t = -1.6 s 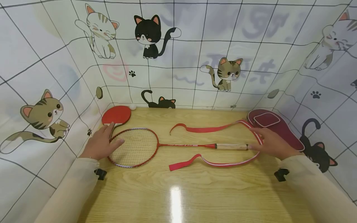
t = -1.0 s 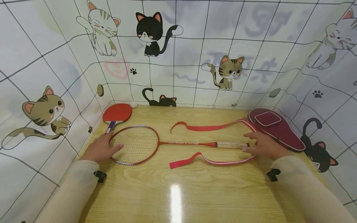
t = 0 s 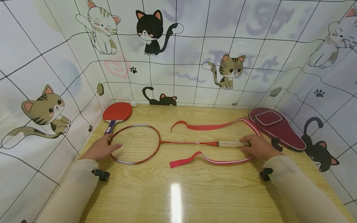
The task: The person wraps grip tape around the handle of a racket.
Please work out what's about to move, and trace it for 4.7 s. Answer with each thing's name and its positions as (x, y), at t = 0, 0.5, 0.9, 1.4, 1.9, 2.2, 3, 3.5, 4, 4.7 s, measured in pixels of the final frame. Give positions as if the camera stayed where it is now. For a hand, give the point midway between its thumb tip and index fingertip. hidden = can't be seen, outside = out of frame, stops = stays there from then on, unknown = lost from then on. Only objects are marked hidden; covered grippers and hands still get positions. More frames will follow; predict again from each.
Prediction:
red badminton racket: (177, 142) (177, 142) (178, 139) (179, 135) (179, 130) (179, 127) (173, 122) (171, 126) (170, 125) (169, 120)
left hand: (119, 140) (118, 138) (117, 135) (116, 129) (112, 121) (109, 118) (111, 118) (110, 119) (109, 116) (125, 116)
right hand: (242, 145) (242, 145) (245, 144) (248, 142) (246, 142) (244, 141) (236, 142) (232, 150) (227, 150) (221, 148)

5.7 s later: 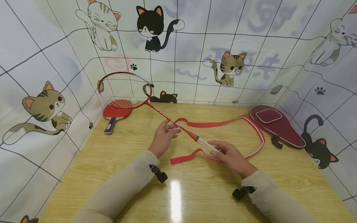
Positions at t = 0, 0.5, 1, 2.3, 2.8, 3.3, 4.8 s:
red badminton racket: (162, 115) (154, 113) (155, 116) (154, 115) (153, 114) stops
left hand: (176, 123) (181, 128) (179, 132) stops
right hand: (212, 148) (203, 152) (202, 153) (192, 146) (195, 137) (192, 137) (183, 142)

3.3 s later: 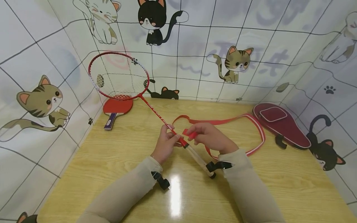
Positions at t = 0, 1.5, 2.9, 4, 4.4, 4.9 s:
right hand: (193, 136) (184, 141) (185, 139) (185, 141) (183, 143) (182, 143)

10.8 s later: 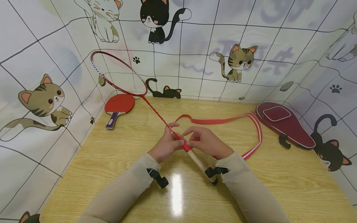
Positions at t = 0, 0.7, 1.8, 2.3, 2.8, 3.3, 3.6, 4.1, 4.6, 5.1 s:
red badminton racket: (156, 111) (155, 111) (160, 104) stops
right hand: (187, 140) (185, 140) (185, 137) (189, 138) (193, 135) (194, 135) (189, 140) (187, 140) (187, 141) (197, 138)

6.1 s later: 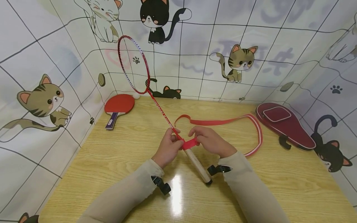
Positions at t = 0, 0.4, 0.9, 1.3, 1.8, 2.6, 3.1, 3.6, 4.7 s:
right hand: (195, 137) (189, 140) stops

